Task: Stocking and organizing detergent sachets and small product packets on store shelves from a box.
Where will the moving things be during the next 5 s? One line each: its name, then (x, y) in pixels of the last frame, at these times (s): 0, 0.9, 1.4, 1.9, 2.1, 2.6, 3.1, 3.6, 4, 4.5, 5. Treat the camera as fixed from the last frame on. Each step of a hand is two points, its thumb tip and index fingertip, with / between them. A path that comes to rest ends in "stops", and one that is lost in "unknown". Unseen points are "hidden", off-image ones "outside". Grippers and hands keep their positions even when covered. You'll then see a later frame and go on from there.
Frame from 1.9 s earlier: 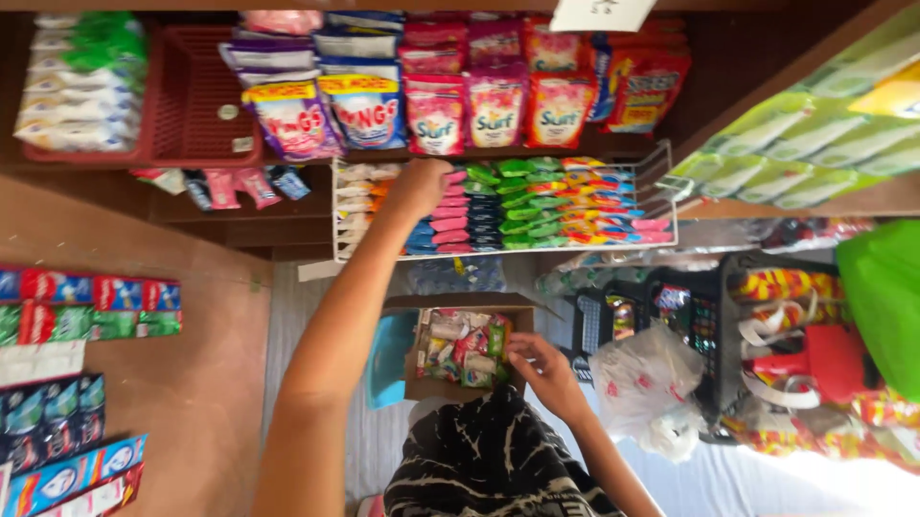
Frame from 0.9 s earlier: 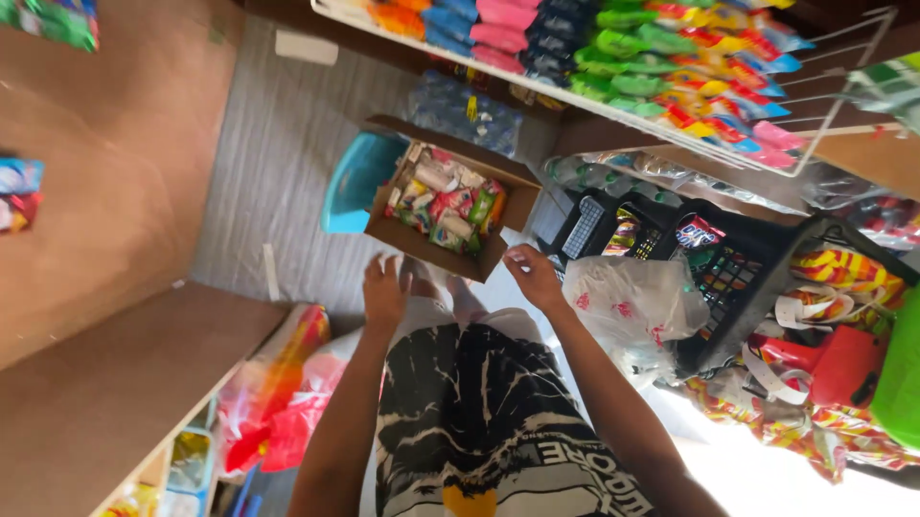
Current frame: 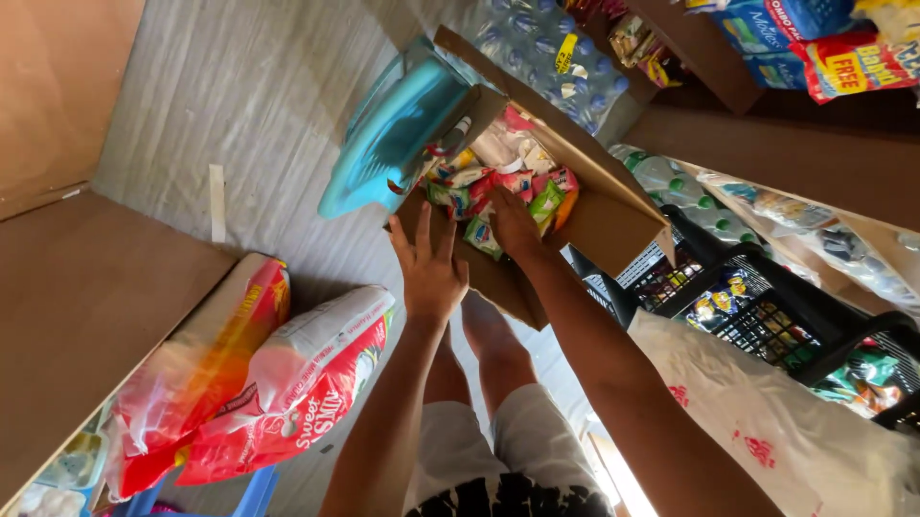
red and white soap packet: hidden (494, 204) (608, 411) outside outside outside outside outside outside outside outside
left hand: (460, 260)/(454, 218) (455, 274)/(437, 233) (651, 471)/(629, 427) outside outside outside outside outside outside unknown
right hand: (494, 217)/(488, 190) (497, 227)/(510, 209) (629, 467)/(657, 424) outside outside outside outside outside outside outside outside

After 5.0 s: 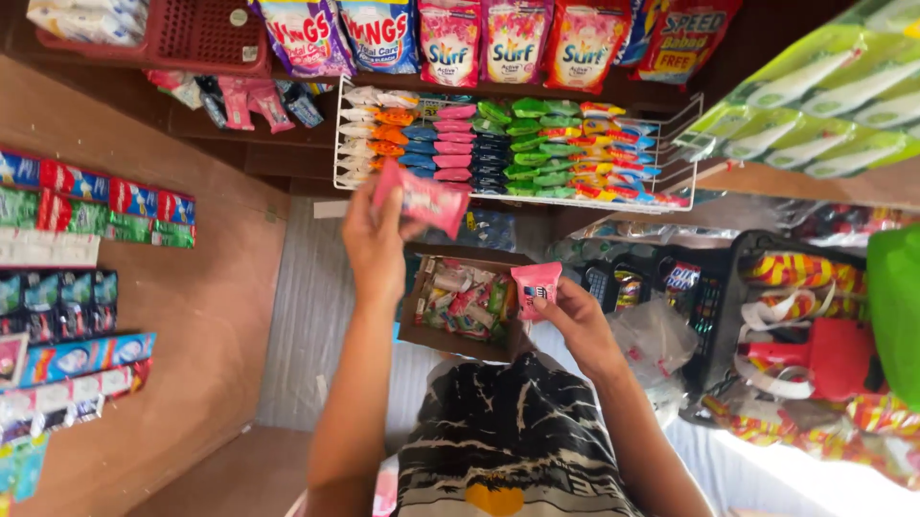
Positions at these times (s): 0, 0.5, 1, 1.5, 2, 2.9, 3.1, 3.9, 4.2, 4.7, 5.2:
pink detergent bar packet: (421, 198) (458, 88) (462, 98) stops
pink detergent bar packet: (536, 289) (568, 254) (562, 247) (557, 242) (479, 164) (432, 119) (427, 113) stops
red and white soap packet: hidden hidden hidden hidden hidden hidden hidden hidden hidden (463, 302) (489, 282)
left hand: (395, 189)/(393, 173) (461, 85)/(461, 72) (464, 94)/(465, 88) (462, 91)/(457, 79) (489, 161)/(478, 145) (432, 135)/(430, 121) (435, 193)/(423, 203) (441, 325)/(425, 306) (447, 332)/(433, 315) (443, 319)/(421, 304) (467, 279)/(473, 278)
right hand: (537, 299)/(528, 284) (573, 263)/(562, 252) (568, 258)/(557, 246) (561, 248)/(551, 235) (533, 229)/(531, 194) (543, 261)/(537, 246) (531, 273)/(524, 271) (477, 312)/(477, 307) (466, 312)/(460, 306) (463, 305)/(460, 297) (507, 287)/(501, 286)

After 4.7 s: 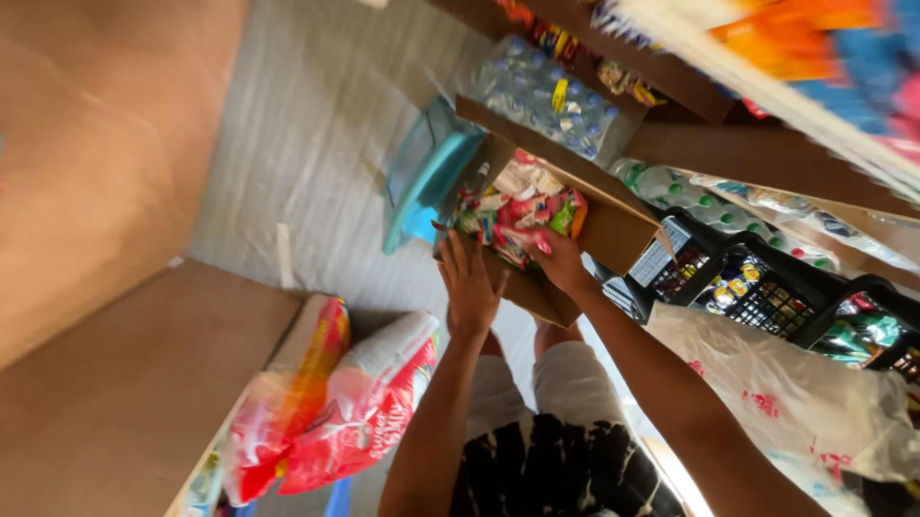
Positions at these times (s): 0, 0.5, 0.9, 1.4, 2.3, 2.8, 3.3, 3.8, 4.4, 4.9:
red and white soap packet: (529, 240) (714, 338) outside outside outside stops
red and white soap packet: hidden hidden hidden hidden hidden hidden (517, 213) (542, 221) (728, 420) outside
left hand: (502, 269)/(475, 233) (690, 332)/(689, 321) outside outside (500, 329)/(500, 318) (496, 311)/(477, 277) (514, 309)/(483, 278) (521, 325)/(486, 286) (679, 429)/(672, 395) outside
right hand: (527, 244)/(525, 229) (725, 347)/(704, 332) outside outside (601, 327)/(592, 321) (532, 247)/(526, 230) (533, 215)/(518, 204) (551, 231)/(553, 222) (742, 397)/(722, 371) outside

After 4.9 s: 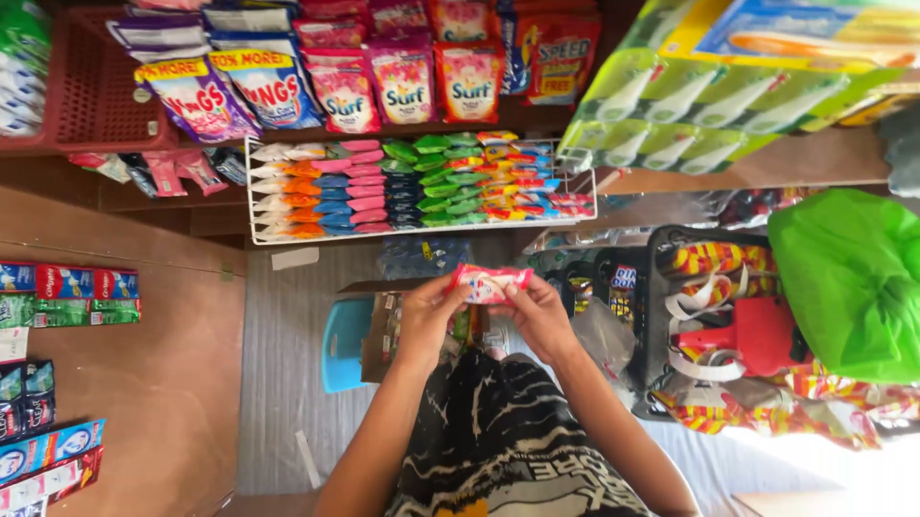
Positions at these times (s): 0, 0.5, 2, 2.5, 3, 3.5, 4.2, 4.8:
red and white soap packet: (490, 284) (467, 289) (578, 177) (569, 186) stops
light green soap packet: hidden hidden hidden hidden hidden hidden (412, 360) (455, 338)
left hand: (468, 291)/(470, 278) (436, 281)/(442, 272) (567, 183)/(568, 169) (472, 285)/(466, 276) (386, 379)/(369, 367) (402, 373)/(381, 361) (409, 366)/(395, 349) (462, 346)/(448, 329)
right hand: (511, 286)/(500, 277) (485, 291)/(476, 280) (564, 287)/(557, 271) (494, 303)/(485, 299) (436, 345)/(443, 352) (421, 349)/(422, 338) (419, 366)/(417, 356) (473, 336)/(469, 328)

